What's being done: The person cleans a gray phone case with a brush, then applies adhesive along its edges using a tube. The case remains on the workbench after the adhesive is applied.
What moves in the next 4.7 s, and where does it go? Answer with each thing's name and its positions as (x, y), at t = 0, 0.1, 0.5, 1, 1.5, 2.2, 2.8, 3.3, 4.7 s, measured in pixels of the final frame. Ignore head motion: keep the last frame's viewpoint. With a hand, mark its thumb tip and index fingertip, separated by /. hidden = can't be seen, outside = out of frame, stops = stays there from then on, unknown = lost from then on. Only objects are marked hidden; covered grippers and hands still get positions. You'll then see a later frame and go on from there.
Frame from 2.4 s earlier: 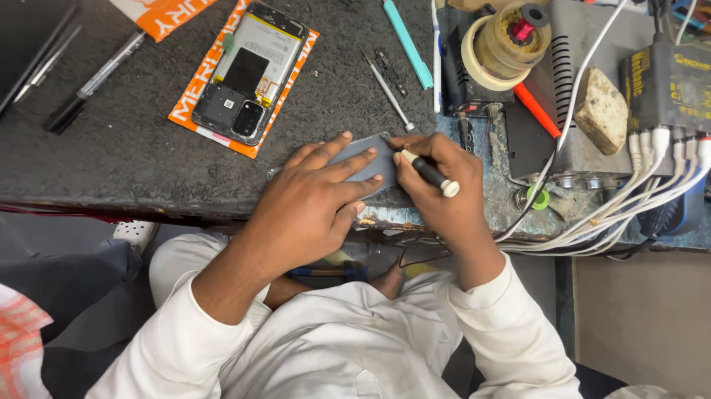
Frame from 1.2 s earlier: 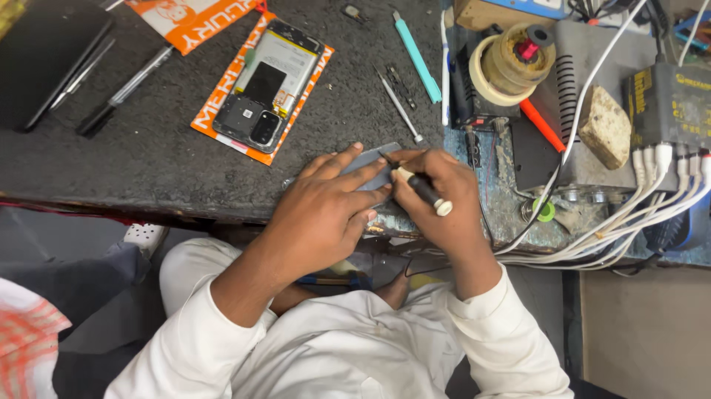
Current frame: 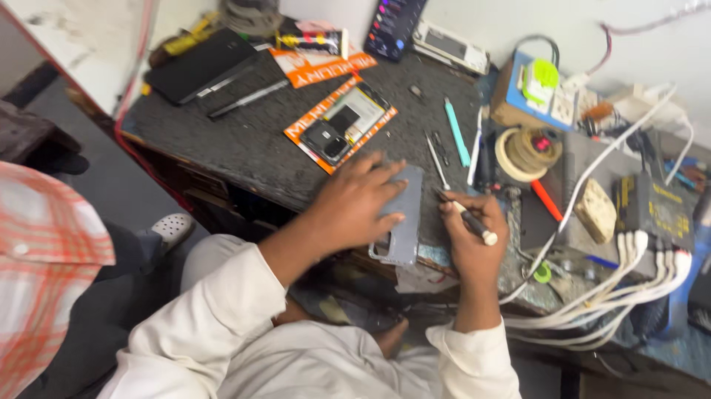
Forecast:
gray phone back case: (398, 214) (395, 213) (403, 219) (403, 222) (405, 219) (403, 218) (401, 220) (395, 215) (391, 186)
black and cream screwdriver: (470, 221) (469, 220) (457, 223) (454, 221) (446, 203) (450, 203) (437, 185) (446, 211) (467, 229)
left hand: (398, 220)/(402, 184) (399, 221)/(407, 185) (403, 217)/(401, 180) (404, 214)/(402, 177) (404, 212)/(402, 174) (407, 209)/(404, 171) (409, 209)/(405, 172) (408, 208)/(406, 172) (411, 202)/(413, 171)
right hand: (449, 205)/(457, 206) (448, 206)/(456, 207) (435, 210)/(443, 211) (430, 203)/(438, 201) (425, 193)/(433, 188) (428, 188)/(436, 186) (421, 179)/(428, 174) (429, 204)/(440, 197) (445, 213)/(456, 215)

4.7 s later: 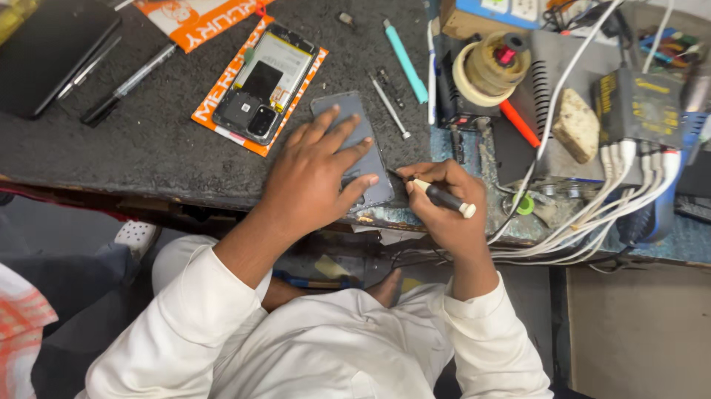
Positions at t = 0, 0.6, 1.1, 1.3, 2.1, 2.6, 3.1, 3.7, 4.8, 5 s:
black and cream screwdriver: (440, 196) (419, 203) (413, 185) (427, 224) (428, 93) (384, 7) stops
white and blue toothbrush: (431, 72) (431, 72) (431, 72) (431, 72) (431, 72) hidden hidden hidden outside outside
left hand: (371, 181)/(365, 143) (373, 181)/(365, 141) (376, 177)/(367, 137) (377, 178)/(366, 138) (378, 185)/(368, 141) (378, 186)/(367, 142) (378, 194)/(366, 151) outside outside outside
right hand: (413, 183)/(425, 184) (399, 195)/(410, 191) (396, 181)/(404, 168) (403, 200)/(413, 195) (397, 92)/(412, 84) (434, 39)/(437, 33) (435, 45)/(435, 44) (429, 37)/(438, 30) (406, 13)/(420, 3) (406, 15)/(418, 4)

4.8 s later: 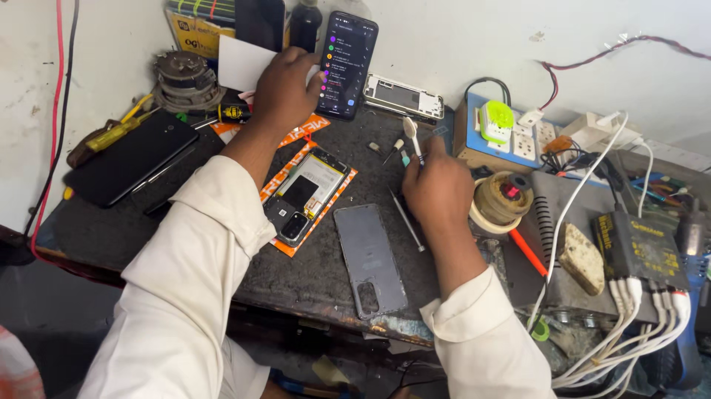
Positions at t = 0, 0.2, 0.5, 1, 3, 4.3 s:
white and blue toothbrush: (417, 150) (413, 147) (408, 150) (402, 152) (462, 144) outside
smartphone with lit screen: (345, 64) (344, 69) (336, 77) (336, 84) (347, 103) (347, 103)
left hand: (321, 77)/(321, 59) (325, 93)/(323, 65) (325, 115)/(313, 54) (323, 99)/(314, 62) (236, 72)/(225, 66) (371, 308)/(372, 281)
right hand: (414, 157)/(425, 151) (414, 158)/(423, 151) (411, 159)/(421, 151) (409, 163)/(417, 155) (460, 144)/(458, 135) outside/(416, 362)

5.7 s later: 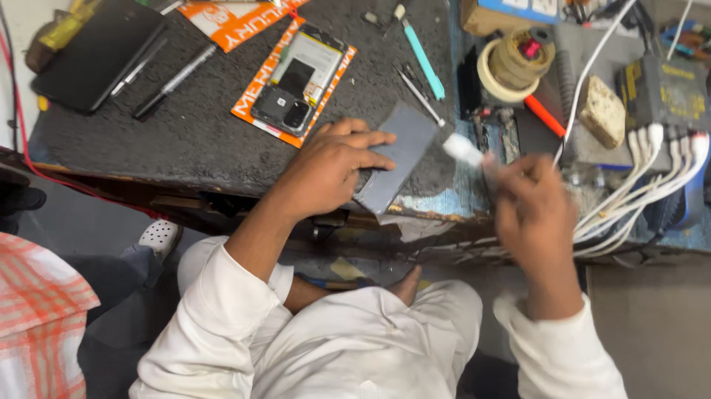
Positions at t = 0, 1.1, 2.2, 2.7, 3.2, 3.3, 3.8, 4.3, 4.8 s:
gray phone back case: (397, 157) (393, 163) (393, 171) (389, 154) (384, 158) (380, 163) (374, 160) (372, 153) (377, 152)
white and blue toothbrush: (487, 164) (461, 184) (446, 154) (471, 156) (468, 156) (449, 164) (435, 137) (437, 127) (456, 168)
left hand: (352, 169)/(390, 166) (350, 171)/(387, 172) (366, 178)/(376, 179) (361, 184)/(384, 180) (370, 198)/(376, 189) (370, 197)/(374, 188) (379, 210)/(367, 189) (379, 198)/(363, 180) (381, 194)/(363, 137)
right hand: (489, 196)/(470, 181) (478, 203)/(460, 177) (468, 174)/(448, 147) (476, 182)/(469, 152) (479, 188)/(456, 156) (469, 189)/(443, 162) (452, 169)/(426, 140) (450, 156)/(429, 128) (469, 200)/(449, 171)

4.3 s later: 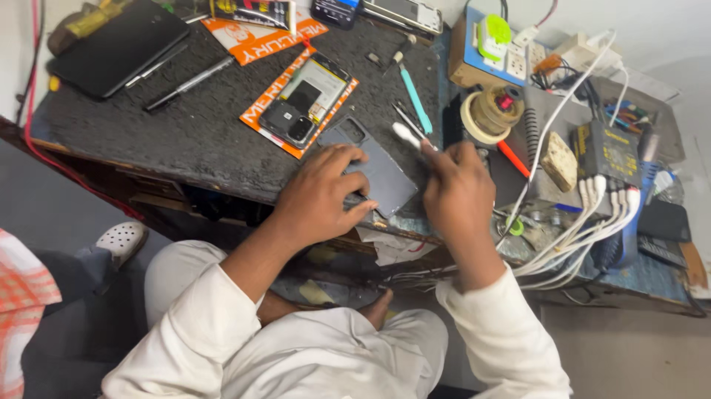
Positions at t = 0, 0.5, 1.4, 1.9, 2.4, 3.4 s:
gray phone back case: (367, 166) (370, 167) (371, 174) (378, 175) stops
white and blue toothbrush: (425, 149) (439, 186) (405, 135) (434, 78) (451, 95) (451, 95)
left hand: (371, 206)/(358, 188) (371, 203)/(361, 150) (372, 203)/(351, 111) (376, 206)/(360, 117) (367, 185)/(370, 163) unknown
right hand: (434, 175)/(418, 150) (449, 215)/(433, 189) (420, 167)/(403, 134) (424, 103)/(420, 70) (376, 110)/(392, 119) (369, 108)/(389, 117)

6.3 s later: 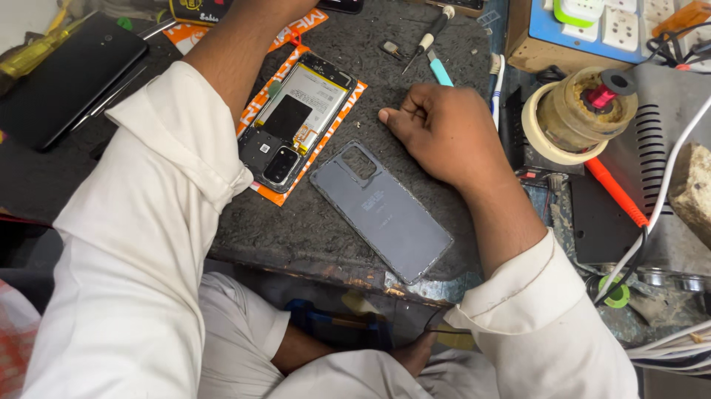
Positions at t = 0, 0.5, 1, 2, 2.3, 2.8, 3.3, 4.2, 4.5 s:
black adhesive tube: (203, 8) (203, 8) (220, 4) (456, 56) (446, 75) (448, 64) (462, 68) (511, 43) (518, 41)
right hand: (384, 116)/(413, 127) (383, 116)/(412, 125) (377, 115)/(406, 125) (450, 43)/(415, 97) (501, 16)/(465, 68) (546, 2)/(495, 56) (561, 10)/(479, 48) (623, 10)/(532, 26) (626, 14)/(526, 26)

